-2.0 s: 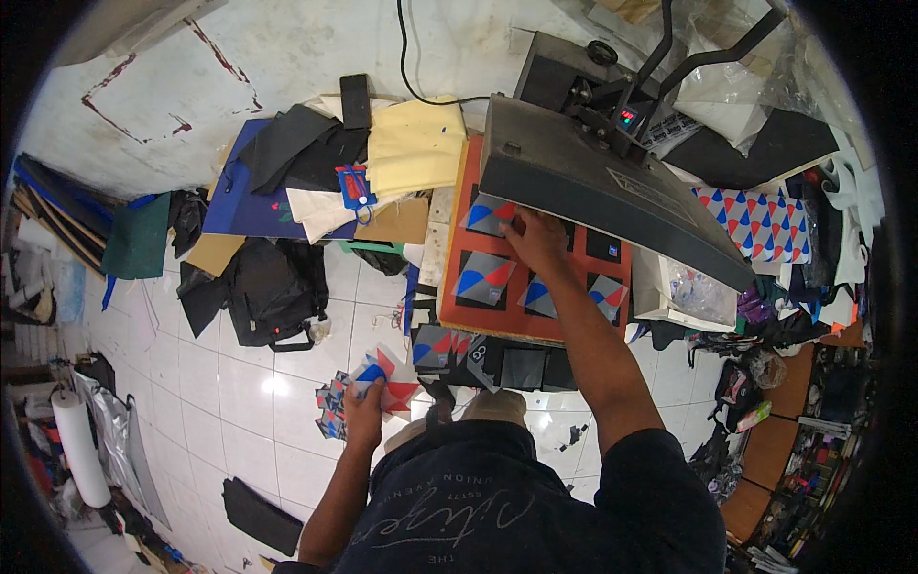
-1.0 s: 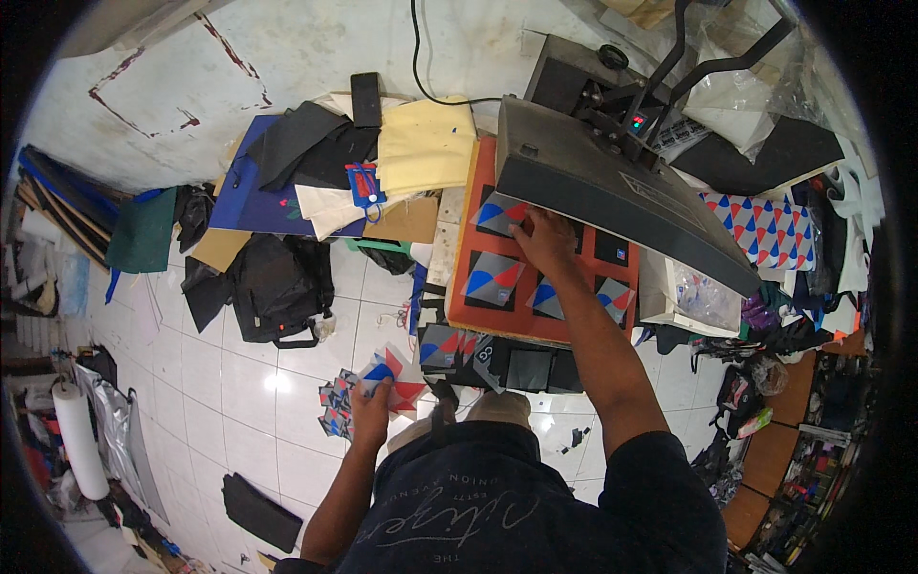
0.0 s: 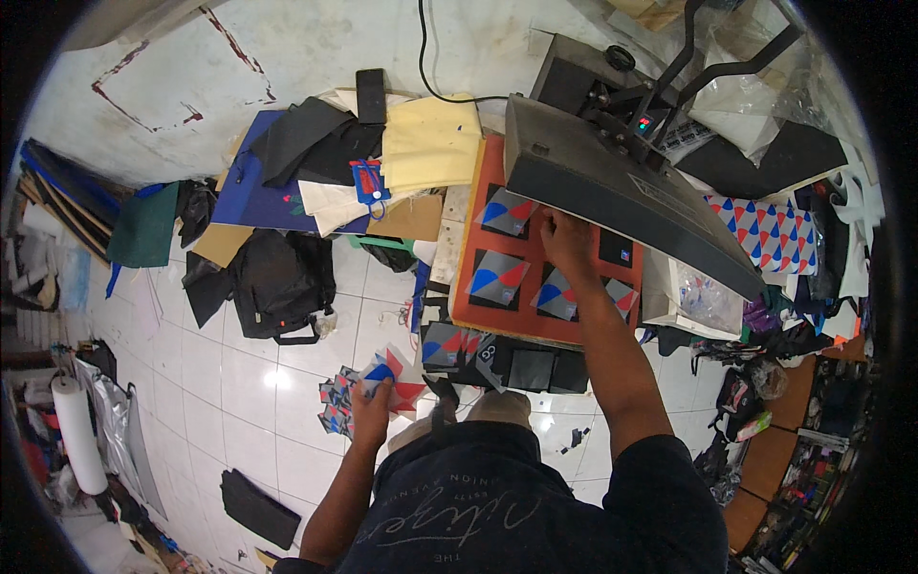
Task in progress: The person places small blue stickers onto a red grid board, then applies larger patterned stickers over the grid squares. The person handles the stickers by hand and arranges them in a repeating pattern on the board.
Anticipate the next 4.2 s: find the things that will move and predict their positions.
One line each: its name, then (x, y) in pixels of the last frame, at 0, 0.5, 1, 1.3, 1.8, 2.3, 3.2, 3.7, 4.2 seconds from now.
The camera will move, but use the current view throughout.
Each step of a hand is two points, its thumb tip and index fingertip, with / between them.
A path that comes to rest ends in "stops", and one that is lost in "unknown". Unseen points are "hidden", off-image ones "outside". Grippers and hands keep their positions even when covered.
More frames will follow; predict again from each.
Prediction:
grey, red and blue patterned sticker: hidden hidden hidden hidden hidden hidden (516, 368) (544, 329) (556, 220)
stack of patterned stickers: (392, 377) (391, 378) (390, 379) (389, 379) (397, 376) (438, 371) (485, 386) (500, 394) (464, 416)
left hand: (389, 382)/(386, 372) (388, 379)/(389, 375) (388, 379)/(387, 375) (386, 378)/(387, 377) (391, 376)/(392, 369) (428, 378)/(426, 365) (482, 381)/(479, 366) (491, 402)/(487, 386) (452, 423)/(447, 413)
right hand: (545, 218)/(554, 210) (514, 229)/(531, 210) (514, 230)/(532, 214) (515, 227)/(532, 211) (494, 290)/(504, 277) (459, 387)/(463, 376) (528, 391)/(528, 384) (578, 329)/(573, 325) (583, 201)/(587, 194)

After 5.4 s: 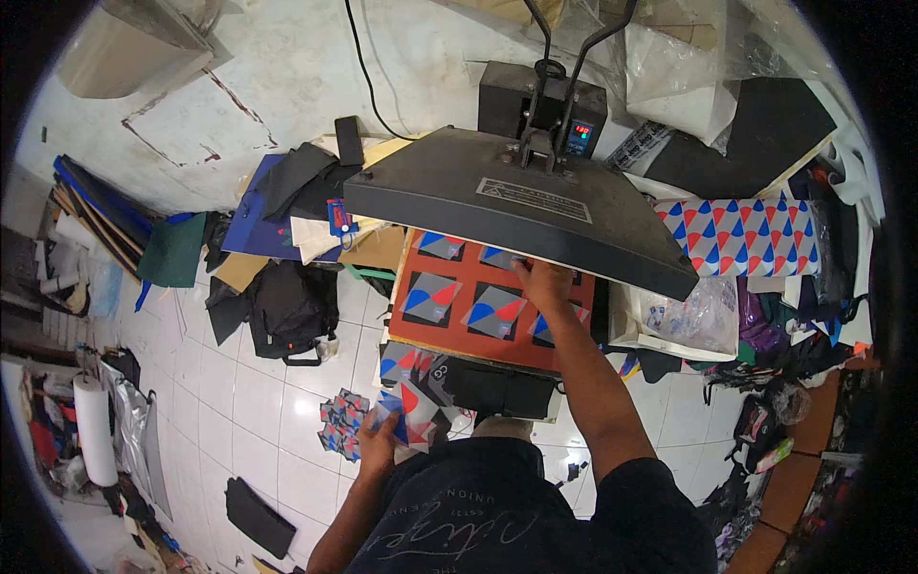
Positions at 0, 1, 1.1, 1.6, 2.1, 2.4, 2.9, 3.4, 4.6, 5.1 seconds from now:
grey, red and blue patterned sticker: hidden hidden hidden hidden hidden hidden hidden hidden (495, 354) (564, 272)
stack of patterned stickers: (406, 413) (371, 391) (371, 391) (371, 392) (371, 393) (370, 394) (370, 395) (401, 380) (455, 397) (440, 401)
left hand: (394, 415)/(394, 407) (361, 393)/(363, 389) (360, 394)/(362, 388) (358, 394)/(361, 388) (361, 394)/(362, 387) (360, 393)/(360, 388) (360, 394)/(362, 389) (390, 382)/(392, 371) (448, 391)/(447, 381) (433, 394)/(434, 384)
right hand: (519, 259)/(535, 247) (524, 263)/(539, 254) (524, 263)/(539, 252) (524, 261)/(540, 244) (521, 264)/(538, 250) (520, 261)/(541, 242) (523, 258)/(539, 247) (438, 373)/(455, 351) (519, 355)/(518, 353) (583, 278)/(582, 275)

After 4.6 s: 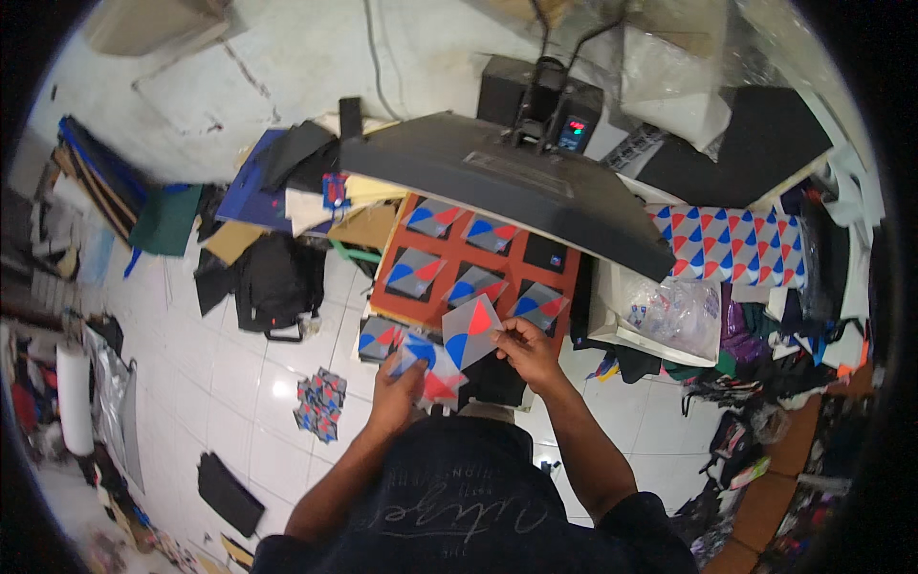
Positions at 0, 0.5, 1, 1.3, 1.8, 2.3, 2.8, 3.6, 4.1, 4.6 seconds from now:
grey, red and blue patterned sticker: (472, 331) (548, 260) (534, 261) (536, 263) stops
stack of patterned stickers: (429, 372) (414, 375) (401, 372) (402, 372) (413, 373) (418, 376) (420, 379) stops
left hand: (422, 364)/(423, 355) (408, 368)/(409, 358) (396, 369)/(398, 362) (398, 368)/(400, 361) (409, 369)/(409, 362) (414, 373)/(412, 365) stops
right hand: (495, 335)/(495, 334) (565, 268)/(564, 265) (549, 257)/(562, 243) (557, 258)/(569, 250) (556, 267)/(571, 251) stops

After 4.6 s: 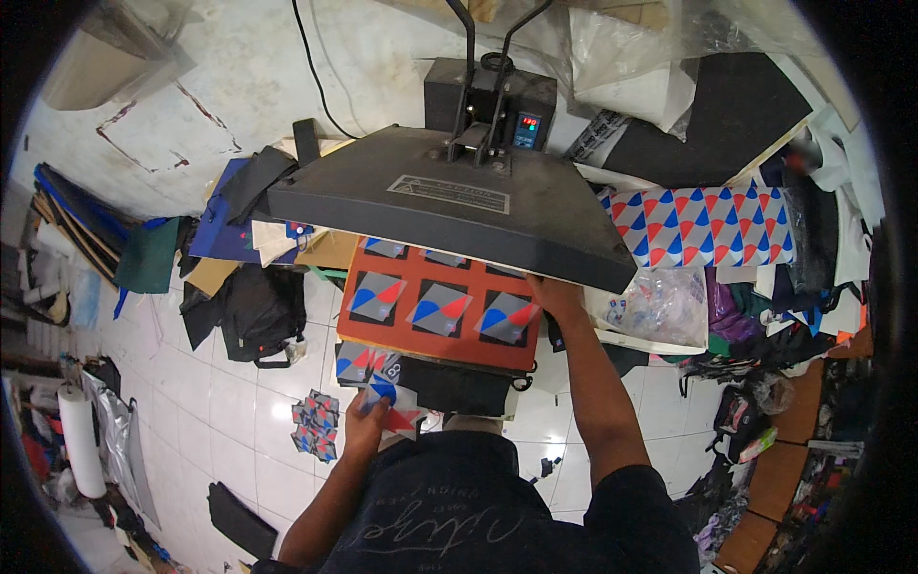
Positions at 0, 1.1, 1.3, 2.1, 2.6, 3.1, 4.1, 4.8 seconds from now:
stack of patterned stickers: (392, 405) (447, 385) (487, 378) hidden hidden hidden hidden hidden
heat press lid with lever handle: (455, 199) (455, 199) (455, 199) (455, 199) (473, 189) (464, 236) (478, 272) (478, 264)
left hand: (386, 400)/(385, 393) (450, 388)/(452, 381) (479, 391)/(482, 372) (328, 426)/(329, 421) (347, 468)/(347, 466) (334, 476)/(336, 476) (480, 337)/(473, 301) (326, 249)/(314, 226)
right hand: (526, 269)/(538, 255) (455, 398)/(456, 390) (496, 389)/(493, 383) (768, 208)/(769, 202) outside (436, 33)/outside (423, 368)/(425, 336) (407, 362)/(432, 335)

